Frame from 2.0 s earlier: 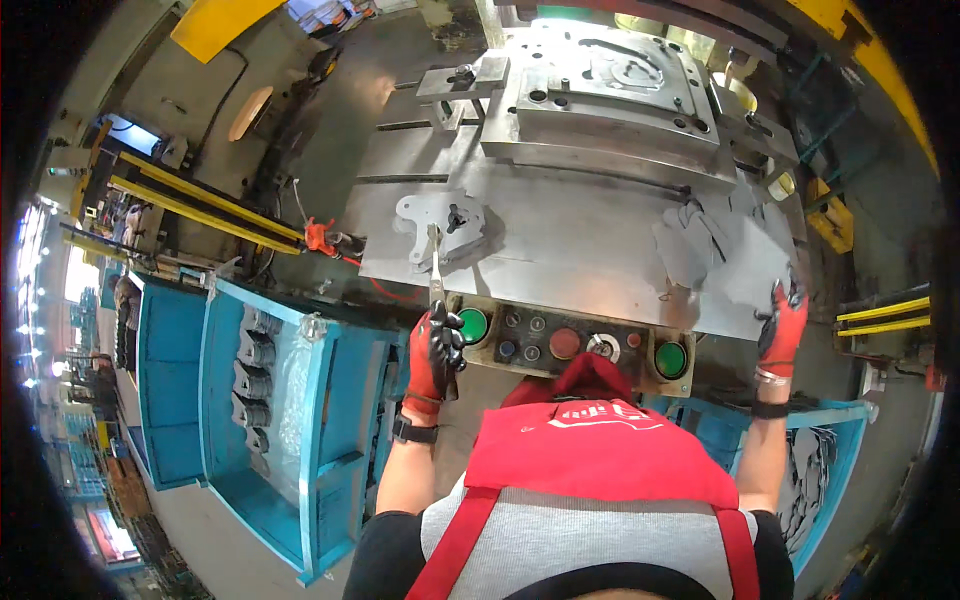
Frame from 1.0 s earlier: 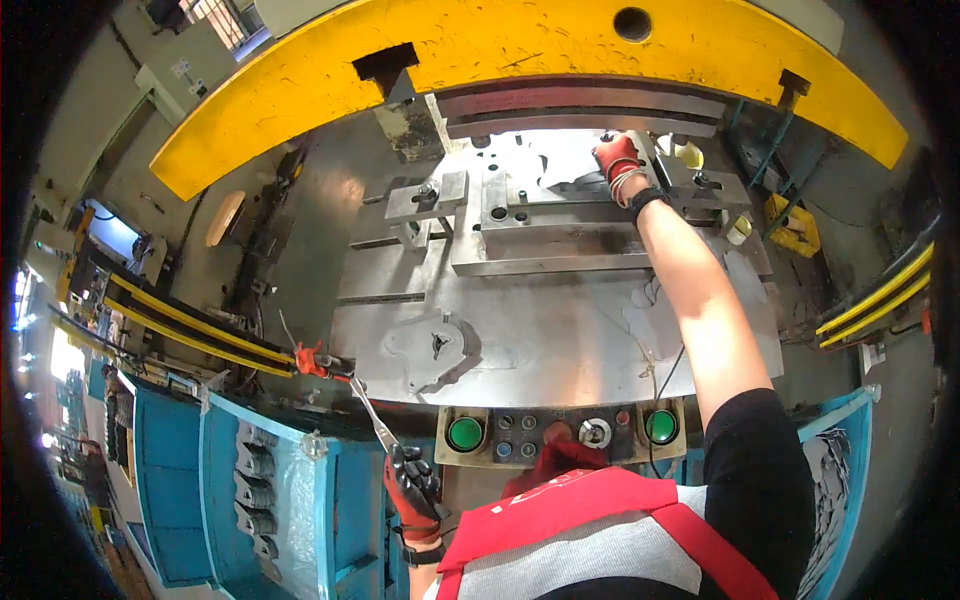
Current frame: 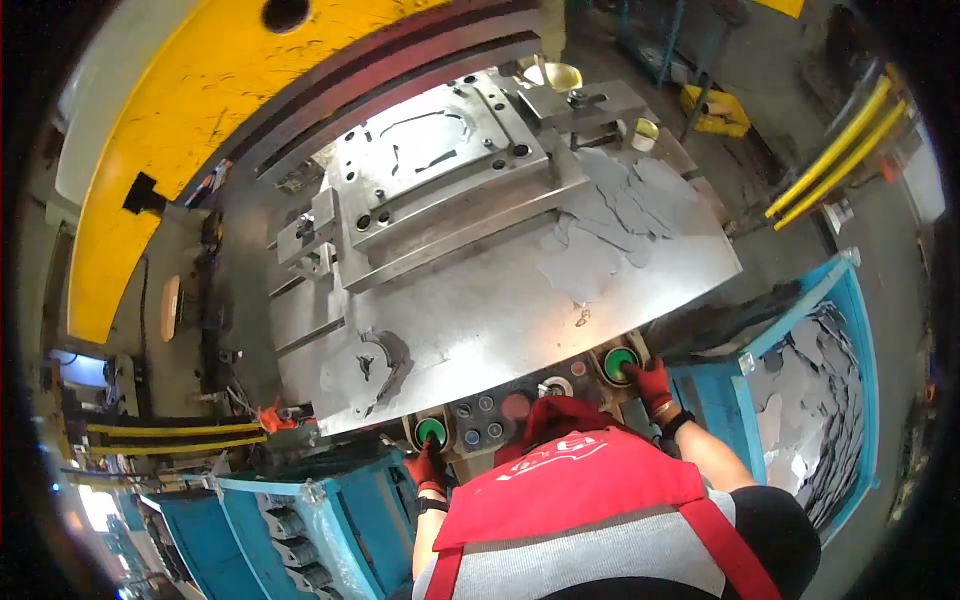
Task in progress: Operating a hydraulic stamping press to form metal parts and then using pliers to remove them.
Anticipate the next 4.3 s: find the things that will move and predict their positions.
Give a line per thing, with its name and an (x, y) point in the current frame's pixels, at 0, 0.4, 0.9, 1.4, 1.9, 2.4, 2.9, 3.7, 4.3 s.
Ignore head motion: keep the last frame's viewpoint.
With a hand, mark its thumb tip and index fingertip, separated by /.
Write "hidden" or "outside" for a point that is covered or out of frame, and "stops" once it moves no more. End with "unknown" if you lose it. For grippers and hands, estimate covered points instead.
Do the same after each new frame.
long metal pliers: (402, 447) (401, 446) (406, 475) (387, 306) (415, 179) (388, 358) (374, 423) (367, 429) (338, 471)
flat gray metal plate: (425, 141) (425, 141) (425, 141) (425, 141) (431, 133) (381, 293) (338, 386) (358, 365) (358, 365)
flat gray metal plate: (578, 265) (578, 265) (578, 265) (578, 265) (620, 284) (639, 286) (632, 289) (454, 128) (440, 131)
left hand: (435, 439)/(416, 440) (432, 440)/(413, 444) (414, 471)/(387, 465) (389, 340)/(418, 328) (414, 200)/(447, 217) (392, 389)/(430, 395) (386, 434)/(412, 426) (386, 448)/(403, 441) (354, 481)/(366, 468)
right hand: (625, 363)/(638, 351) (628, 367)/(642, 354) (642, 365)/(653, 355) (581, 324)/(583, 294) (642, 306)/(687, 281) (669, 297)/(679, 291) (674, 281)/(667, 267) (495, 111)/(493, 102) (459, 111)/(468, 93)

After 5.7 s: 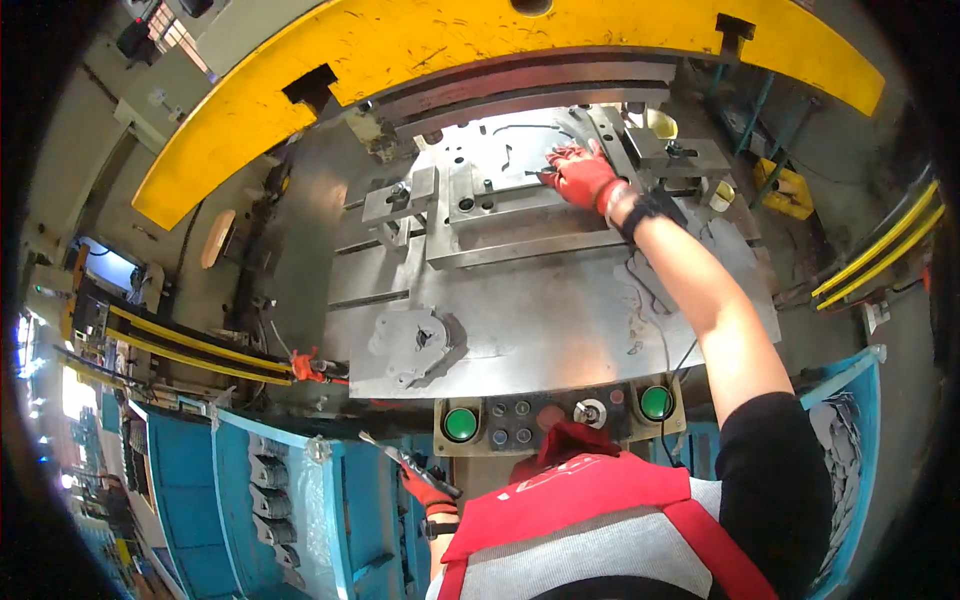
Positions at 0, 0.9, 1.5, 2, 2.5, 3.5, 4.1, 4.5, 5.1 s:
long metal pliers: (398, 456) (424, 442) (407, 461) (395, 474) (379, 496) (371, 453) (454, 398) (491, 365) (516, 281)
flat gray metal plate: hidden hidden hidden (717, 252) (712, 256) (626, 295) stops
flat gray metal plate: hidden hidden hidden (649, 285) (649, 285) hidden (615, 333) (617, 343) (692, 338)
left hand: (400, 458)/(409, 454) (456, 434)/(426, 432) (446, 430)/(432, 430) (398, 460)/(399, 459) (377, 486)/(385, 484) (386, 472)/(383, 456) (466, 425)/(472, 407) (486, 390)/(511, 381) (506, 312)/(539, 334)
right hand: (544, 180)/(550, 156) (647, 397)/(678, 380) (649, 399)/(678, 381) (723, 261)/(734, 261) (693, 259)/(724, 243) (634, 323)/(634, 292) (574, 393)/(585, 335) (590, 383)/(574, 357) (710, 347)/(729, 308)

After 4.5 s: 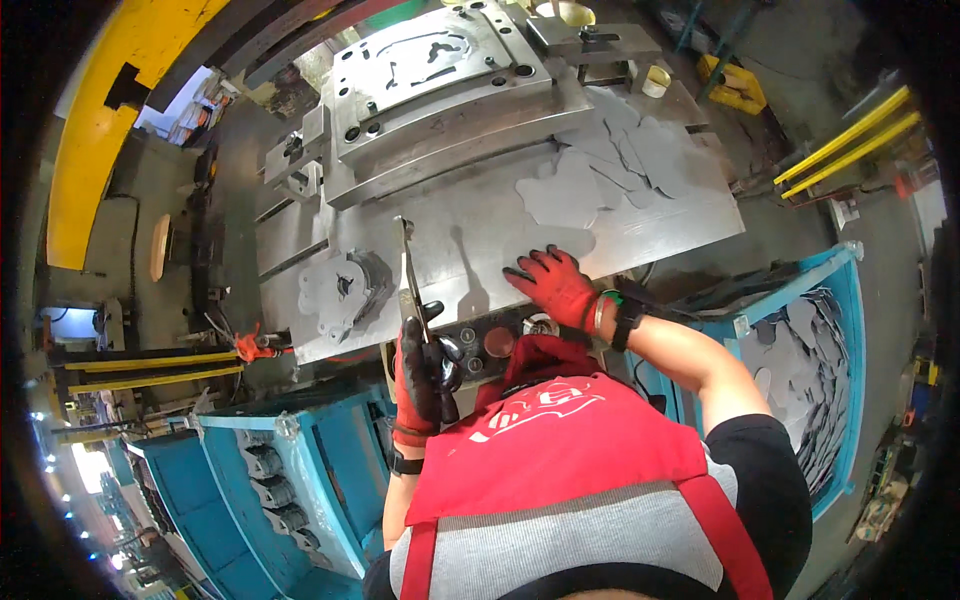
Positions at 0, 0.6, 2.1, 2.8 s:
long metal pliers: (410, 297) (413, 198) (340, 350) (319, 393)
flat gray metal plate: (558, 247) (644, 233) (487, 56) (435, 57)
left hand: (406, 327)/(437, 310) (405, 235)/(453, 253) (353, 363)/(368, 366) (327, 403)/(351, 399)
right hand: (536, 296)/(512, 270) (666, 242)/(683, 198) (558, 42)/(548, 32) (458, 43)/(474, 24)

